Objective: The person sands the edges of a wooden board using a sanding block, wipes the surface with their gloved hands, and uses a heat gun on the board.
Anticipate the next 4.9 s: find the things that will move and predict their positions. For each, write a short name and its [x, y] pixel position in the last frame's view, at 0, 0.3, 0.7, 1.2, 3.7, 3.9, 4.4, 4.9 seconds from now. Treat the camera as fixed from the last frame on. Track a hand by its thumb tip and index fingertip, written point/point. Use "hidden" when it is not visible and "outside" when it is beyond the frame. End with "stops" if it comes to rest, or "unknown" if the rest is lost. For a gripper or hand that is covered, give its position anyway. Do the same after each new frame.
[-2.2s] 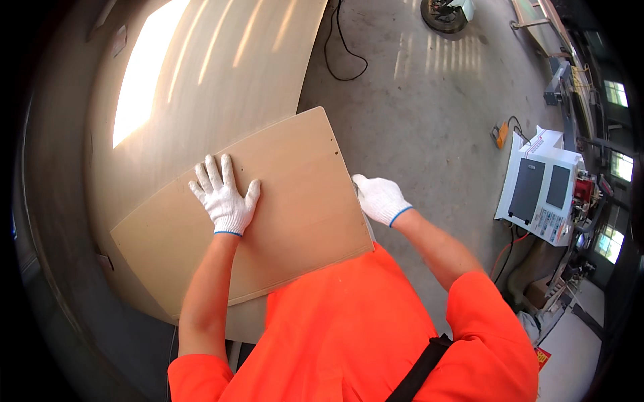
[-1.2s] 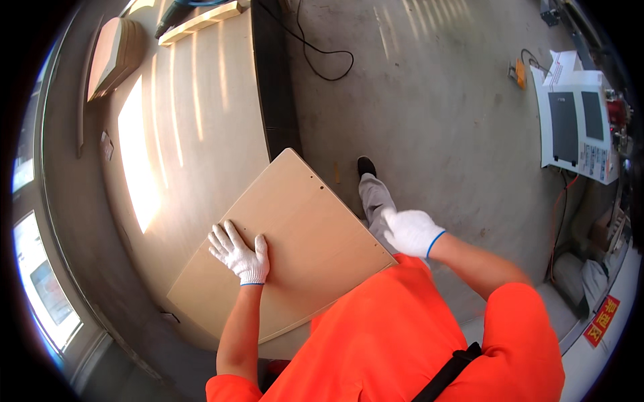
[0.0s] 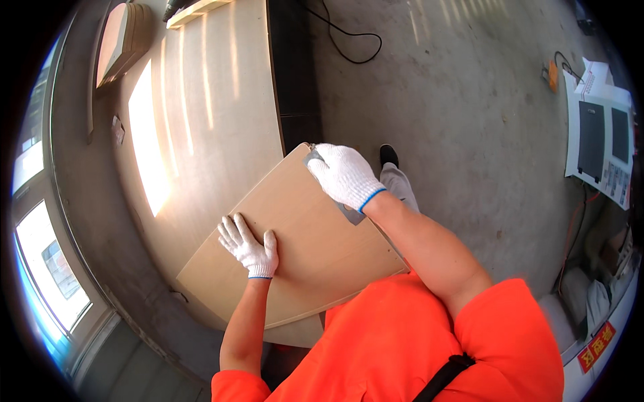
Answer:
large wooden board with white label: [294, 246] [291, 246] [289, 246] [282, 247] [246, 343] [257, 256] [270, 228] [264, 219]
long slotted metal scraper blade: [334, 188] [344, 198] [403, 251] [455, 245] [454, 311] [456, 213] [431, 182] [441, 217]
left hand: [268, 232]/[235, 216] [268, 231]/[236, 215] [268, 229]/[235, 213] [409, 261]/[405, 240] [218, 335]/[190, 343] [285, 263]/[243, 267] [256, 254]/[232, 253] [202, 263]/[193, 270]
right hand: [315, 160]/[320, 163] [322, 167]/[327, 166] [395, 238]/[395, 237] [450, 228]/[443, 222] [433, 311]/[421, 288] [426, 199]/[430, 194] [413, 160]/[419, 168] [420, 196]/[421, 200]

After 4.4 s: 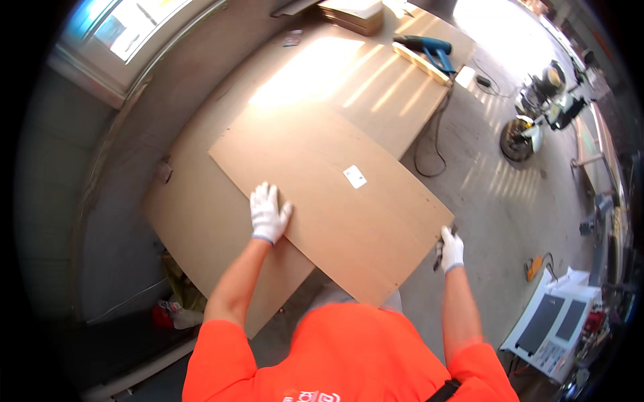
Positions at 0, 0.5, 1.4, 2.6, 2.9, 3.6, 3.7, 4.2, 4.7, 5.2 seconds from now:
large wooden board with white label: [327, 196] [328, 188] [305, 198] [318, 187] [306, 194] [304, 188] [305, 187] [305, 185] [301, 190] [298, 199]
long slotted metal scraper blade: [443, 249] [435, 277] [412, 219] [413, 277] [409, 277] [419, 278] [419, 278] [423, 281] [418, 279] [402, 275]
left hand: [288, 204]/[272, 186] [227, 170]/[207, 168] [387, 282]/[400, 284] [424, 242]/[411, 243] [428, 246]/[414, 245] [429, 252]/[422, 252] [428, 252]/[423, 252] [432, 251]/[424, 251] [402, 267]/[401, 261] [329, 161]/[309, 141]
right hand: [442, 229]/[442, 236] [431, 255]/[427, 260] [400, 214]/[402, 218] [409, 265]/[402, 268] [406, 265]/[401, 268] [412, 264]/[414, 263] [412, 264]/[415, 262] [413, 268]/[411, 269] [412, 279]/[417, 278] [395, 274]/[409, 267]

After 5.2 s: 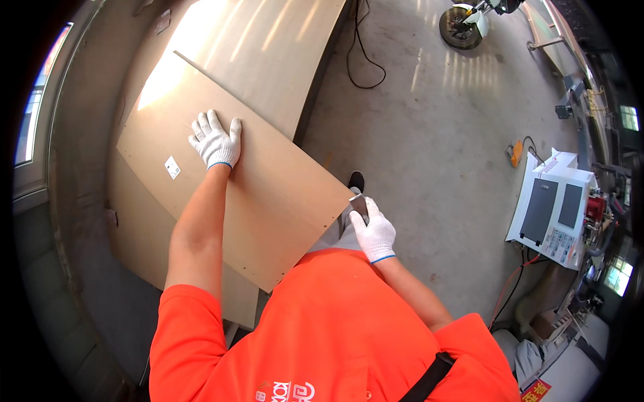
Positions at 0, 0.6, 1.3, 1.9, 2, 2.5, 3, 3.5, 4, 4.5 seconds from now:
large wooden board with white label: [221, 176] [219, 169] [219, 164] [222, 165] [223, 163] [223, 171] [228, 165] [230, 164] [226, 170] [234, 180]
long slotted metal scraper blade: [362, 211] [367, 208] [363, 190] [338, 167] [343, 173] [338, 207] [331, 186] [308, 161] [297, 200] [304, 223]
left hand: [235, 121]/[208, 112] [240, 125]/[211, 114] [243, 126]/[213, 116] [243, 127]/[214, 117] [228, 134]/[199, 131] [173, 178]/[156, 201] [163, 160]/[149, 179] [165, 164]/[150, 182] [167, 163]/[150, 178] [172, 164]/[153, 176]
right hand: [353, 213]/[368, 198] [354, 209]/[362, 198] [356, 198]/[357, 187] [330, 177]/[331, 165] [335, 185]/[336, 173] [333, 215]/[331, 195] [323, 199]/[318, 180] [298, 169]/[300, 155] [290, 207]/[289, 185] [296, 230]/[298, 210]

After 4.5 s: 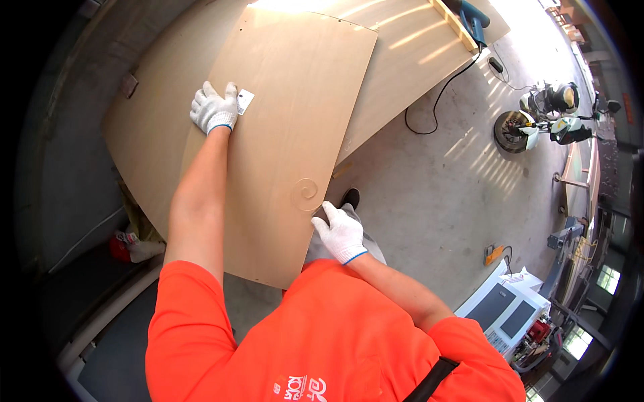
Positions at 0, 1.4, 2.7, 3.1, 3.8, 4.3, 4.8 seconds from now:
large wooden board with white label: [277, 141] [275, 140] [275, 125] [287, 115] [291, 113] [299, 125] [296, 126]
long slotted metal scraper blade: [325, 219] [359, 123] [372, 58] [376, 60] [379, 41] [410, 103] [415, 108]
left hand: [231, 85]/[203, 84] [230, 92]/[205, 89] [228, 93]/[204, 89] [257, 31]/[232, 32] [253, 35]/[228, 36] [287, 46]/[264, 36] [291, 49]/[269, 37]
right hand: [315, 221]/[326, 204] [346, 121]/[356, 113] [364, 56]/[373, 57] [365, 56]/[376, 51] [370, 40]/[369, 33] [403, 101]/[404, 91] [407, 110]/[406, 97]

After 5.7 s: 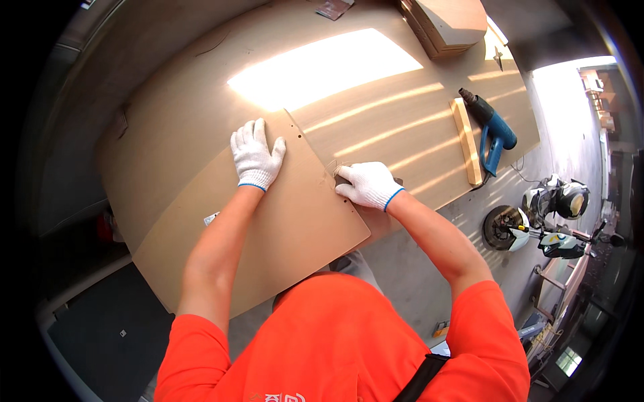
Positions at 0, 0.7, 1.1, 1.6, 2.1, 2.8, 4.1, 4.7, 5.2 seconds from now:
large wooden board with white label: [257, 221] [243, 224] [242, 223] [243, 224] [241, 223] [237, 224] [249, 239] [249, 223] [249, 223]
long slotted metal scraper blade: [350, 180] [297, 110] [347, 184] [323, 154] [308, 132] [304, 112] [426, 288] [427, 263] [404, 198]
left hand: [280, 141]/[260, 121] [287, 144]/[267, 124] [285, 142]/[265, 122] [285, 142]/[265, 122] [286, 143]/[266, 124] [288, 143]/[270, 122] [253, 263]/[239, 248] [367, 267]/[365, 243] [392, 209]/[392, 212]
right hand: [340, 187]/[344, 175] [280, 110]/[290, 104] [336, 188]/[348, 171] [315, 157]/[327, 152] [300, 134]/[311, 131] [297, 113]/[309, 109] [430, 277]/[431, 270] [435, 257]/[435, 246] [452, 217]/[460, 209]

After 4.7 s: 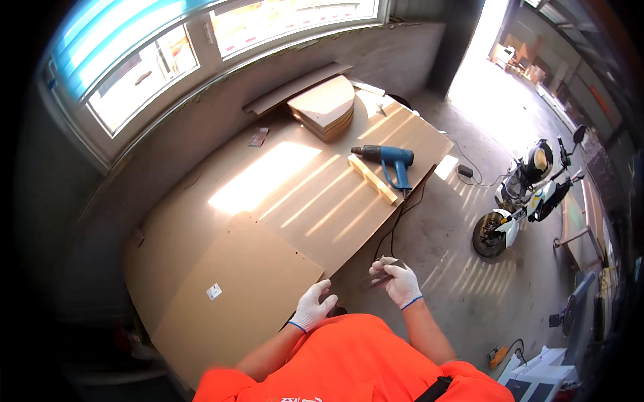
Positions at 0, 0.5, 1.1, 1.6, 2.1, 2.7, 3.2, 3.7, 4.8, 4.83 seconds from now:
long slotted metal scraper blade: [386, 275] [365, 221] [363, 170] [376, 153] [415, 121] [426, 109] [409, 119] [406, 100] [409, 120] [409, 120]
blue heat gun: [388, 157] [388, 157] [394, 156] [467, 147] [437, 130] stops
pale wooden strip: [372, 179] [372, 179] [372, 179] [369, 187] [404, 152] [422, 120] stops
small flat metal blade: [381, 109] [381, 109] [381, 109] [381, 109] [381, 109] [381, 109] [383, 111] [415, 126] [423, 257] [424, 268]
left hand: [337, 298]/[329, 282] [341, 250]/[344, 254] [336, 207]/[336, 210] [357, 197]/[346, 205] [388, 163]/[384, 168] [401, 155]/[400, 160] [391, 169]/[392, 176] [378, 144]/[378, 149] [419, 266]/[413, 266] [418, 274]/[412, 273]
right hand: [390, 267]/[385, 259] [392, 235]/[401, 228] [407, 178]/[412, 177] [467, 163]/[472, 166] [437, 140]/[439, 135] [428, 131]/[425, 130] [390, 138]/[381, 127] [418, 146]/[416, 139] [421, 247]/[413, 248] [425, 266]/[416, 267]

